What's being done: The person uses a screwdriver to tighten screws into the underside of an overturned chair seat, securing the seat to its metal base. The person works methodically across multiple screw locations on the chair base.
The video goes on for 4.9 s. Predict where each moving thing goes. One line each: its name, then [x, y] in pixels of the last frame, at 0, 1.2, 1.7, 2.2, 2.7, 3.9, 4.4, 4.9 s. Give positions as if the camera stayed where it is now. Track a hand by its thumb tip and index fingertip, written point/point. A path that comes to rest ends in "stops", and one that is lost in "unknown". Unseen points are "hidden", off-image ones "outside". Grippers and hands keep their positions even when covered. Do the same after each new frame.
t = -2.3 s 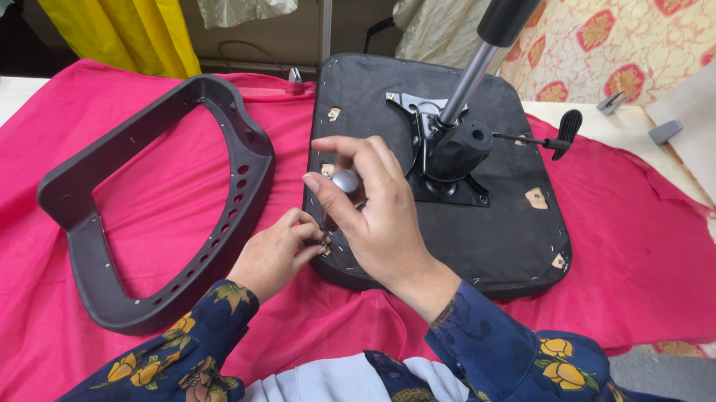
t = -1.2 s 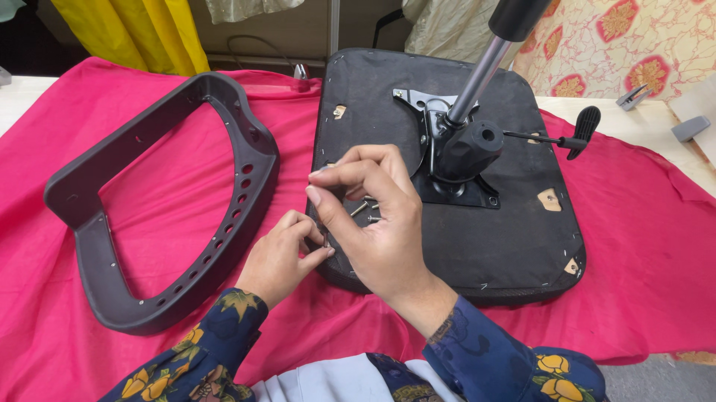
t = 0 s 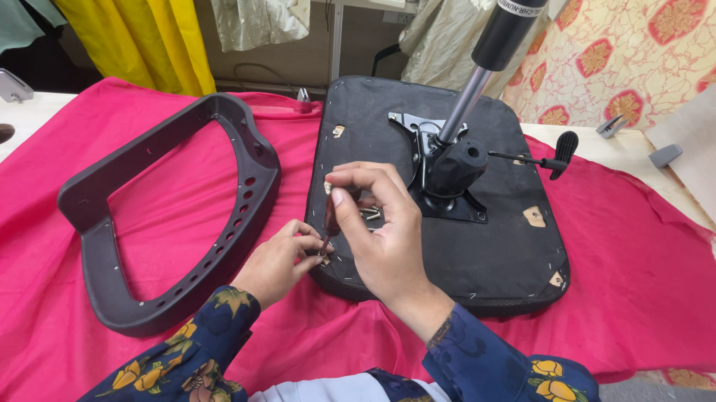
right hand: [337, 195]/[332, 181] [336, 196]/[329, 176] [325, 190]/[322, 172] [318, 201]/[322, 185] [322, 199]/[323, 180] [327, 198]/[328, 186] [331, 205]/[335, 187] [357, 196]/[350, 173]

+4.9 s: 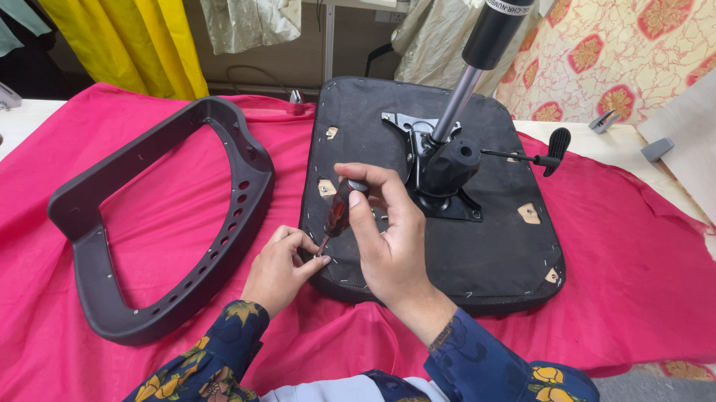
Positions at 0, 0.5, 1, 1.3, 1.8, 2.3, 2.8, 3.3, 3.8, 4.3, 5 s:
red-handled screwdriver with silver cap: [339, 213] [340, 214] [341, 217] [349, 220] [344, 232] [342, 225] [330, 233] [330, 233] [324, 220] [328, 216] [319, 218]
right hand: [352, 196]/[344, 172] [353, 191]/[345, 174] [351, 200]/[346, 182] [357, 205]/[357, 181] [353, 218]/[343, 193] [348, 209]/[338, 184] [330, 219]/[324, 203] [316, 216]/[315, 202] [312, 210]/[315, 197] [324, 201]/[321, 180] [309, 211]/[308, 194]

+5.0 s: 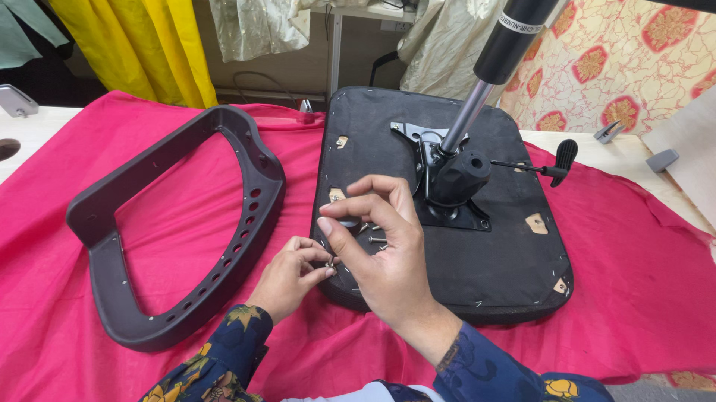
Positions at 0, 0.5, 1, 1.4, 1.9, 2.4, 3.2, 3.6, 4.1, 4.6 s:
red-handled screwdriver with silver cap: [339, 232] [346, 231] [336, 223] [333, 220] [329, 213] [338, 217] [339, 223] [341, 217] [343, 223] [346, 221]
left hand: [331, 272]/[332, 259] [340, 269]/[323, 262] [325, 277]/[323, 265] [331, 274]/[331, 263] [333, 271]/[323, 255] [336, 273]/[324, 265] [329, 270]/[322, 261] [338, 272]/[329, 254] [331, 273]/[319, 266] [328, 273]/[335, 260]
right hand: [330, 225]/[329, 209] [340, 215]/[332, 196] [331, 214]/[324, 191] [334, 207]/[321, 190] [314, 209]/[327, 178] [339, 193]/[340, 178] [338, 198]/[339, 182] [345, 198]/[340, 178] [346, 199]/[339, 184] [355, 204]/[350, 186]

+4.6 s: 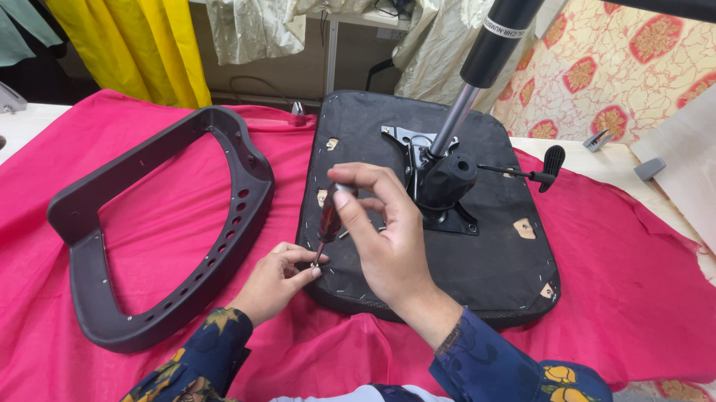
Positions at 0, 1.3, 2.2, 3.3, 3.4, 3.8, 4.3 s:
left hand: [317, 272]/[325, 258] [325, 269]/[312, 263] [316, 270]/[318, 264] [329, 273]/[315, 268] [330, 272]/[312, 267] [314, 270]/[324, 261] [321, 272]/[312, 264]
right hand: [341, 199]/[336, 182] [335, 207]/[336, 190] [325, 194]/[321, 177] [331, 196]/[322, 177] stops

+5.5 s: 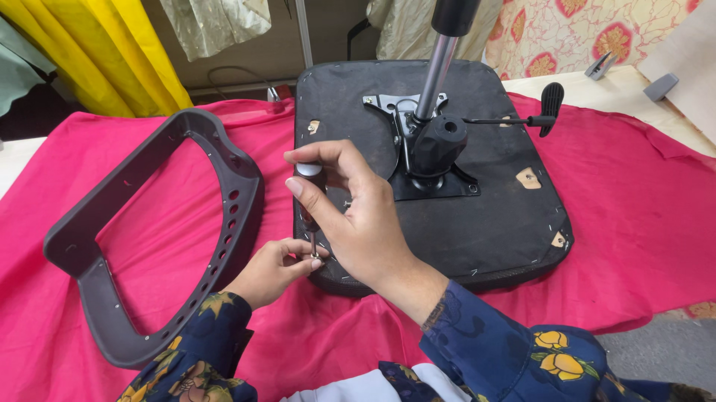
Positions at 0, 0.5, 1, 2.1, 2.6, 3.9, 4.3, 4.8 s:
red-handled screwdriver with silver cap: [309, 203] [286, 196] [305, 206] [304, 207] [304, 207] [309, 207] [302, 209] [311, 205]
left hand: [318, 261]/[324, 258] [310, 259]/[317, 253] [321, 257]/[308, 255] [326, 254]/[311, 259] [321, 259]/[319, 256] [312, 258]/[321, 247] [316, 262]/[307, 257] [316, 259]/[324, 245]
right hand: [292, 181]/[294, 158] [284, 191]/[274, 168] [298, 191]/[290, 170] [297, 194]/[286, 173] [295, 195]/[287, 176] [306, 182]/[302, 168] [294, 191]/[289, 173] [301, 190]/[298, 167]

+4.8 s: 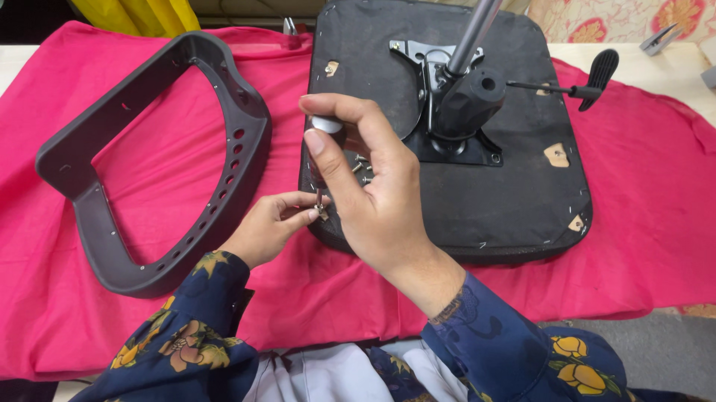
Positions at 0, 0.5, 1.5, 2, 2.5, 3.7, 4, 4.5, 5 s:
red-handled screwdriver with silver cap: [322, 155] [320, 152] [304, 148] [308, 135] [321, 140] [302, 154] [303, 181] [325, 148] [324, 144]
left hand: [319, 214]/[329, 201] [317, 214]/[319, 202] [316, 213]/[317, 194] [323, 213]/[310, 209] [313, 217]/[320, 210] [324, 206]/[322, 195] [316, 211]/[326, 202] [322, 214]/[323, 198] [313, 215]/[323, 208]
right hand: [312, 137]/[311, 109] [307, 145]/[299, 122] [275, 143]/[277, 119] [300, 132]/[291, 106] [307, 134]/[301, 100] [295, 167]/[278, 127] [273, 185]/[274, 159] [299, 151]/[310, 118] [317, 149]/[309, 124]

